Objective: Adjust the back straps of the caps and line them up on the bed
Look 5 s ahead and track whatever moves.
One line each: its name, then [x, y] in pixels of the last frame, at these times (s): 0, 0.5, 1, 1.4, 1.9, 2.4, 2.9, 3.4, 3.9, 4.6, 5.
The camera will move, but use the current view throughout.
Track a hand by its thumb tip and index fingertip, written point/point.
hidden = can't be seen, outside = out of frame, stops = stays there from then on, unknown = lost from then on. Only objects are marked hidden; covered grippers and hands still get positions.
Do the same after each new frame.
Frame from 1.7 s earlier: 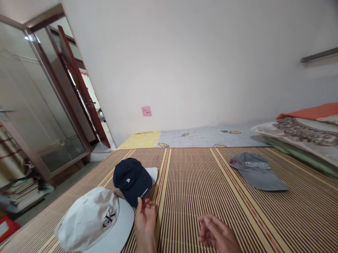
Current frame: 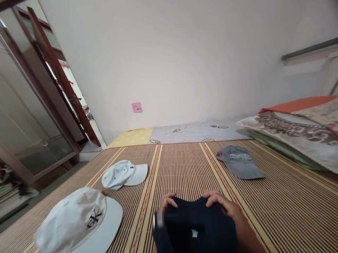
navy baseball cap: [195, 226] [194, 226] [194, 221] [195, 223] [191, 223] [191, 224] [189, 222] [186, 222] [191, 219] stops
right hand: [207, 206]/[206, 208] [213, 200]/[207, 190] [208, 206]/[205, 193] [209, 206]/[204, 205] [209, 245]/[203, 238] [205, 224]/[197, 209] [203, 213]/[198, 203] [197, 227]/[190, 214] [206, 206]/[202, 191] [190, 221]/[195, 236] [189, 225]/[195, 239]

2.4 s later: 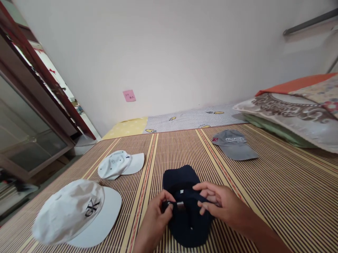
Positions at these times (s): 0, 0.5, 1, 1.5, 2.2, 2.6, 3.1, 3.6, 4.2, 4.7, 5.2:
left hand: [174, 204]/[175, 205] [176, 205]/[177, 203] [177, 204]/[179, 208] [170, 201]/[172, 207] [169, 202]/[171, 203] [170, 204]/[172, 205] [172, 207]/[175, 208] [172, 205]/[174, 211] [176, 203]/[174, 211] [177, 203]/[174, 213] [181, 207]/[178, 217]
right hand: [201, 204]/[193, 192] [199, 195]/[194, 187] [193, 209]/[187, 197] [202, 189]/[198, 175] [186, 203]/[191, 217] [186, 208]/[191, 220] [184, 209]/[190, 222] [184, 208]/[187, 220] [183, 201]/[183, 210] [189, 210]/[190, 218] [185, 210]/[187, 215]

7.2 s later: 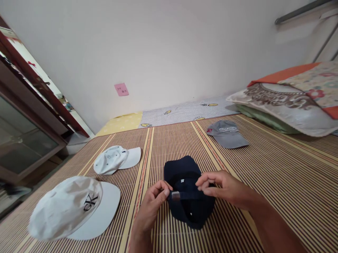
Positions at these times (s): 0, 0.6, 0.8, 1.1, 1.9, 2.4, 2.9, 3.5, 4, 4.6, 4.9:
left hand: [169, 188]/[167, 194] [171, 192]/[168, 196] [173, 192]/[169, 196] [174, 190]/[169, 194] [175, 192]/[170, 196] [181, 194]/[178, 198] [179, 200]/[174, 199] [174, 195]/[173, 202] [166, 190]/[168, 198] [165, 191]/[168, 178] [166, 196]/[170, 182]
right hand: [201, 190]/[198, 187] [199, 185]/[197, 185] [200, 185]/[197, 184] [190, 194]/[185, 182] [180, 200]/[177, 198] [185, 199]/[178, 190] [197, 192]/[193, 188] [200, 191]/[196, 189] [205, 178]/[200, 180] [201, 175]/[193, 171] [199, 176]/[193, 176]

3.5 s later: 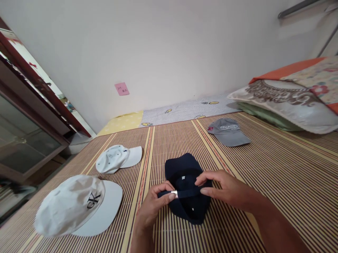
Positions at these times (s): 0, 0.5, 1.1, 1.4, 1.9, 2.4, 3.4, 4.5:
navy baseball cap: [188, 188] [188, 191] [187, 192] [187, 191] [185, 192] [180, 183] [204, 190] [194, 190]
left hand: [175, 193]/[174, 199] [167, 188]/[169, 196] [166, 189]/[169, 176] [167, 194]/[172, 180] [165, 192]/[168, 181] unknown
right hand: [201, 189]/[196, 187] [206, 176]/[201, 178] [202, 174]/[194, 169] [200, 174]/[194, 174] [202, 171]/[195, 173] [207, 171]/[195, 164] [228, 157]/[208, 175] [217, 159]/[186, 166]

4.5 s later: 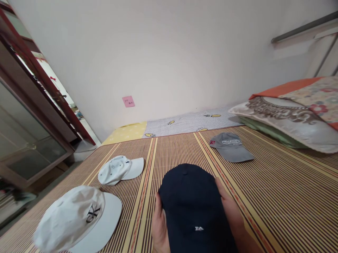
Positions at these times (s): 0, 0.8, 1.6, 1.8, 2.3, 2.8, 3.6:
navy baseball cap: [194, 209] [195, 209] [194, 208] [193, 208] [181, 207] [159, 194] [199, 141]
left hand: [158, 192]/[176, 187] [161, 193]/[183, 188] [163, 198]/[179, 194] [163, 196]/[176, 190] [158, 194]/[172, 189] [141, 196]/[142, 184] [167, 187]/[173, 185]
right hand: [217, 178]/[187, 183] [210, 180]/[192, 182] [221, 176]/[193, 181] [225, 181]/[192, 183] [210, 180]/[184, 182] [187, 213]/[175, 194] [208, 152]/[210, 148]

